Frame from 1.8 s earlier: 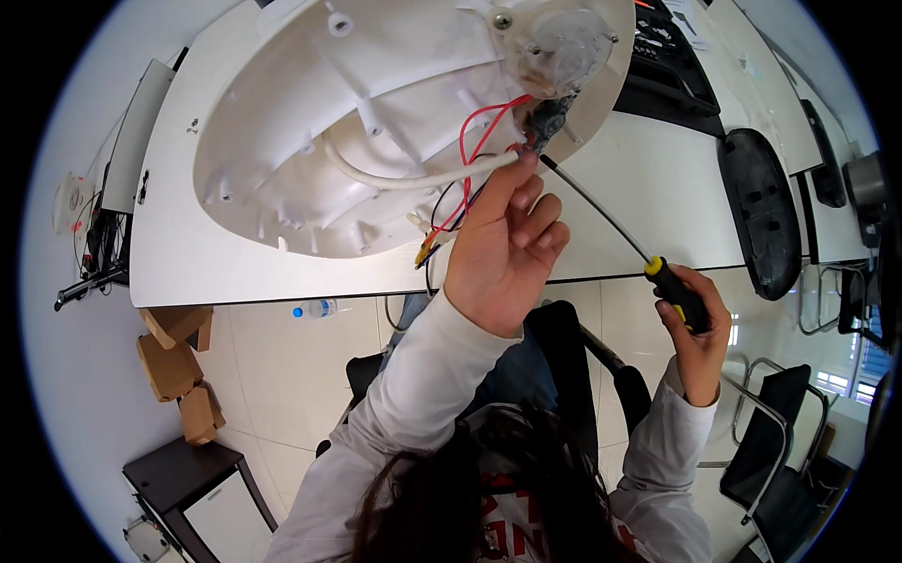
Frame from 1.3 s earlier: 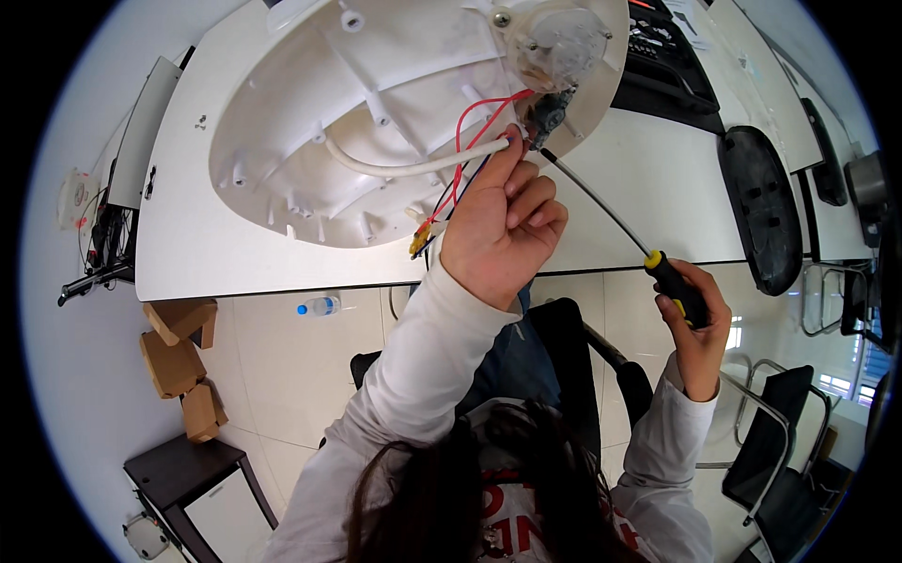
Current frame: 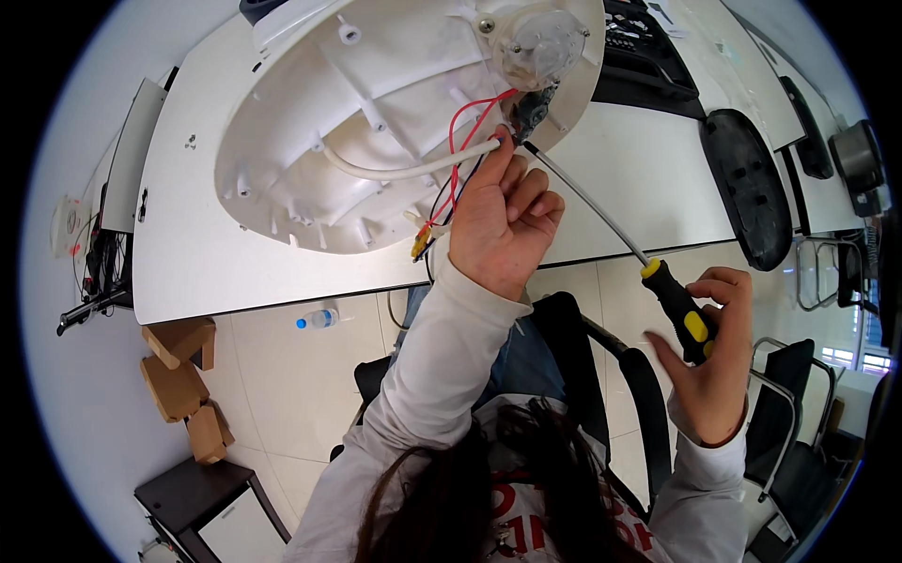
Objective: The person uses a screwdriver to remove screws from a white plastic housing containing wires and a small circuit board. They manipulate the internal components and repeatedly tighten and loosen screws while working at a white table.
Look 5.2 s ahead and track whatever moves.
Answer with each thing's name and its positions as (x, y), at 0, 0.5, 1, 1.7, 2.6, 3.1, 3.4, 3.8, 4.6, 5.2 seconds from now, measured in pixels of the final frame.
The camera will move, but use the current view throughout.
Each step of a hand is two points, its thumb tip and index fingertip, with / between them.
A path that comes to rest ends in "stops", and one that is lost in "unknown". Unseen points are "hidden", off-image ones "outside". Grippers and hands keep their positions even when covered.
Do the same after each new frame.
black and yellow screwdriver: (653, 269) (659, 262) (661, 259) (657, 262) (659, 263) (649, 267) (650, 267) (645, 274) (642, 273) (633, 276)
white plastic fan body with wires: hidden (405, 107) (407, 105) (407, 103) (413, 105) (415, 98) (418, 98) stops
right hand: (669, 323)/(698, 290) (679, 311)/(703, 281) (681, 307)/(700, 267) (671, 318)/(687, 279) (680, 303)/(692, 277) (659, 326)/(675, 274) (668, 309)/(680, 282) (668, 329)/(656, 289) (649, 333)/(665, 284) (662, 327)/(651, 293)

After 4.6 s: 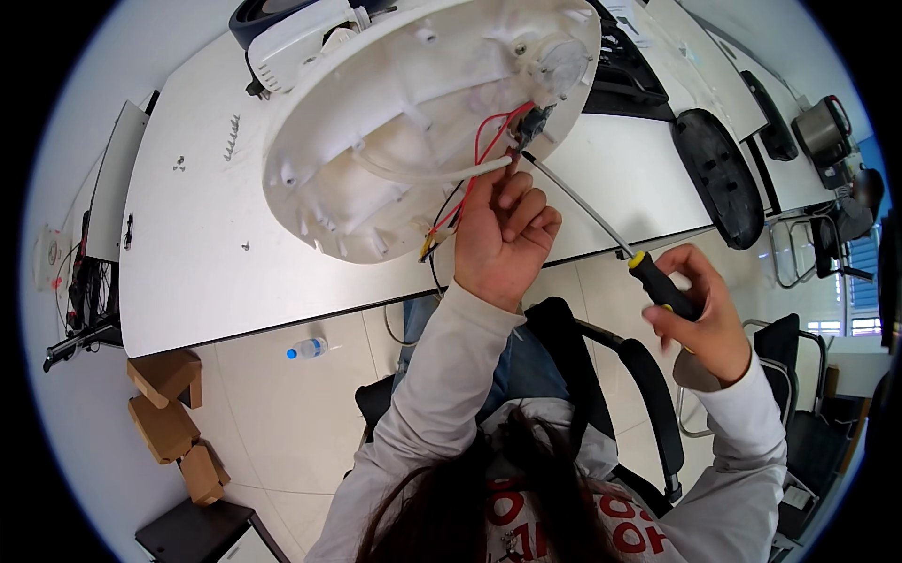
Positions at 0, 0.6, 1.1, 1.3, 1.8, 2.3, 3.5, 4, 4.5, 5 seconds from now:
black and yellow screwdriver: (637, 260) (630, 264) (628, 266) (629, 265) (630, 263) (628, 261) (615, 279) (618, 273) (612, 282) (609, 292)
left hand: (503, 163)/(507, 170) (502, 164)/(504, 175) (503, 169)/(520, 156) (503, 166)/(504, 181) (501, 163)/(500, 184) (500, 167)/(504, 178) (503, 173)/(519, 155) (503, 175)/(516, 164) (498, 174)/(504, 184) (497, 178)/(500, 200)
right hand: (650, 312)/(657, 268) (662, 304)/(647, 278) (669, 278)/(635, 294) (665, 297)/(640, 282) (656, 289)/(642, 285) (641, 307)/(653, 267) (654, 301)/(614, 307) (633, 305)/(624, 284) (651, 292)/(604, 300) (641, 306)/(602, 309)

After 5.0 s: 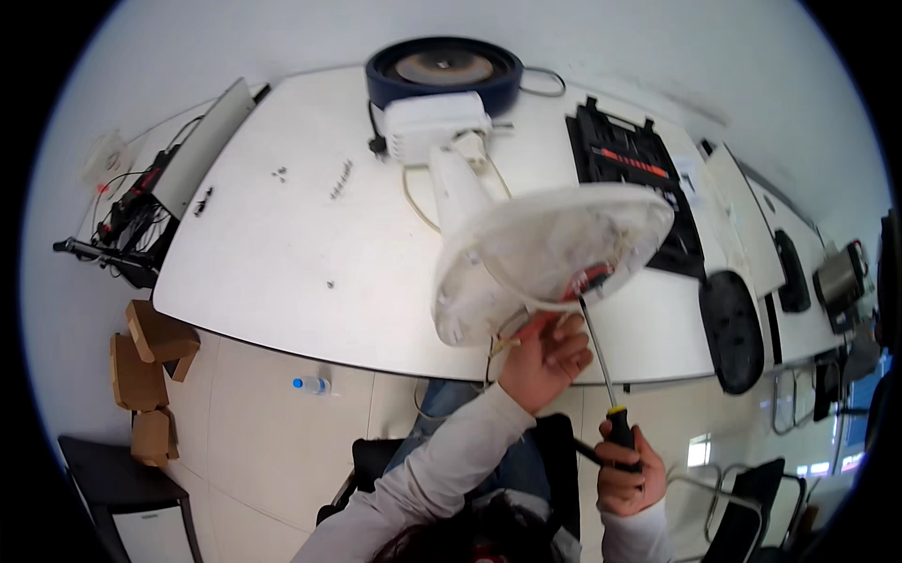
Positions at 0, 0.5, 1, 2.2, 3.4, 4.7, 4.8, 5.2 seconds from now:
black and yellow screwdriver: (616, 412) (610, 413) (605, 414) (587, 409) (667, 533) (673, 534) (674, 531) (676, 522)
left hand: (556, 305)/(554, 323) (556, 306)/(553, 332) (556, 309)/(553, 330) (543, 299)/(570, 290) (573, 433)/(592, 410) (550, 559)/(561, 552) (555, 555)/(563, 551) (560, 557)/(567, 553)
right hand: (639, 428)/(608, 424) (626, 434)/(602, 422) (619, 439)/(603, 424) (606, 443)/(567, 425) (655, 544)/(656, 536) (661, 543)/(663, 534) (662, 541)/(664, 532) (666, 530)/(667, 523)

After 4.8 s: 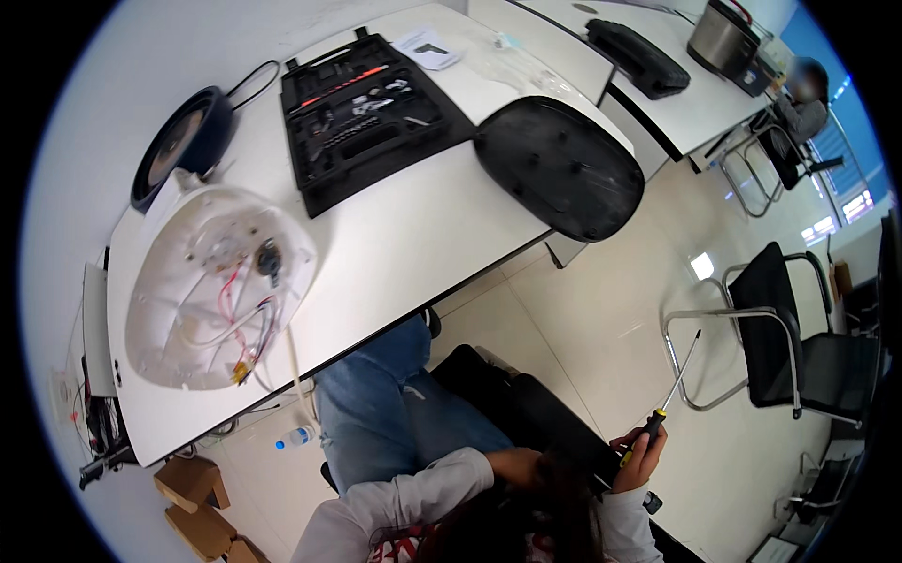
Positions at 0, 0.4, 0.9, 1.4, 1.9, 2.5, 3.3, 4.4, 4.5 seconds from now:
black and yellow screwdriver: (660, 414) (659, 401) (661, 387) (659, 386) (663, 383) (665, 380) (665, 375) stops
left hand: (543, 487)/(557, 476) (553, 486)/(563, 476) (536, 479)/(548, 476) (499, 537)/(519, 529) (410, 537)/(417, 526) (461, 539)/(466, 526) outside/(410, 548) (454, 500)/(452, 494) (455, 503)/(452, 496)
right hand: (648, 434)/(650, 418) (650, 416)/(650, 404) (651, 406)/(652, 395) (649, 405)/(648, 395) (655, 399)/(655, 390) (658, 395)/(658, 387) (659, 391)/(659, 383) (666, 388)/(667, 378) (665, 389)/(667, 378)

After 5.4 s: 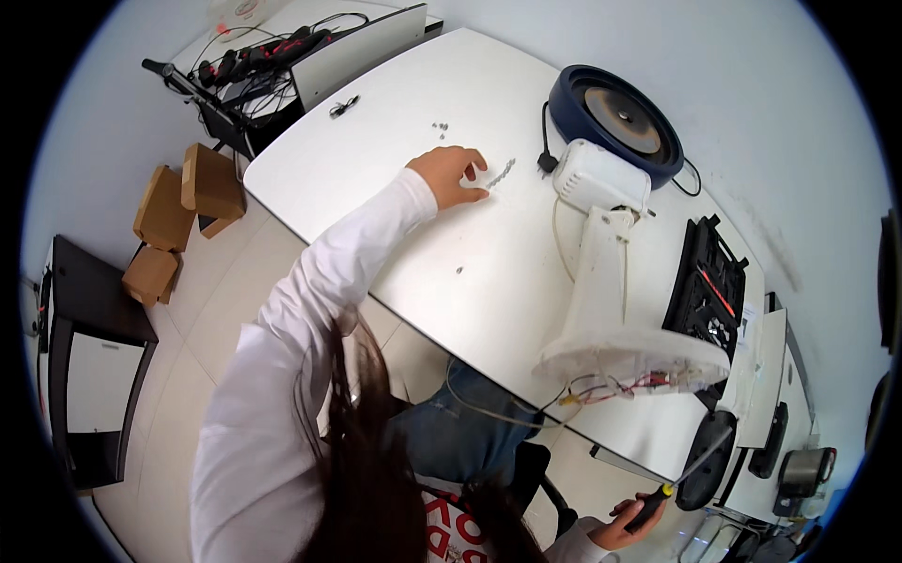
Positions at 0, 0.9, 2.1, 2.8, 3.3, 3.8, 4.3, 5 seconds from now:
black and yellow screwdriver: (667, 490) (752, 305) (777, 280) (737, 275) (709, 256) (701, 245) (692, 240) (664, 246)
white plastic fan body with wires: (609, 312) (609, 312) (586, 305) (556, 261) (551, 269) (543, 268) (540, 271) (552, 278)
left hand: (478, 184)/(478, 173) (522, 187)/(539, 185) (590, 211)/(595, 236) (561, 186)/(588, 209) (558, 182)/(585, 195) (550, 178)/(582, 190) stops
right hand: (643, 501)/(665, 492) (751, 351)/(756, 324) (797, 325)/(800, 313) (758, 313)/(768, 299) (730, 295)/(741, 278) (723, 278)/(728, 265) (718, 266)/(715, 255) (680, 284)/(679, 259)

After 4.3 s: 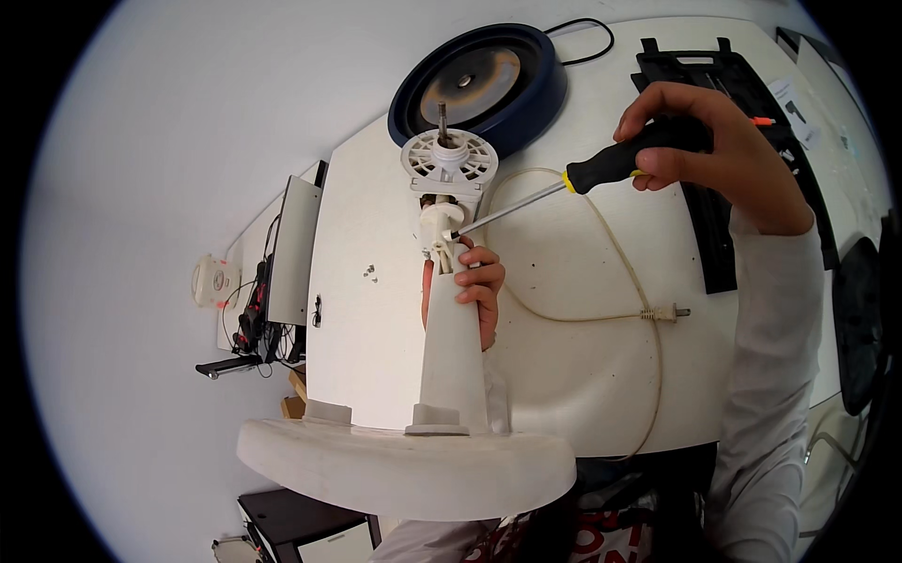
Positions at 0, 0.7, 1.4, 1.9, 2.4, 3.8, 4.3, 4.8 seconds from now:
black and yellow screwdriver: (569, 180) (578, 198) (586, 196) (777, 34) hidden (855, 370) (842, 326) (832, 312)
white plastic fan body with wires: (451, 383) (448, 392) (452, 390) (497, 365) (529, 361) (597, 324) stops
left hand: (431, 260)/(460, 236) (428, 263)/(457, 235) (440, 260)/(465, 235) (454, 251)/(499, 236) (473, 249)/(515, 234) (436, 311)/(425, 294) (445, 282)/(424, 271) (439, 272)/(426, 271)
right hand: (639, 167)/(634, 142) (649, 210)/(620, 180) (659, 205)/(627, 176) unknown

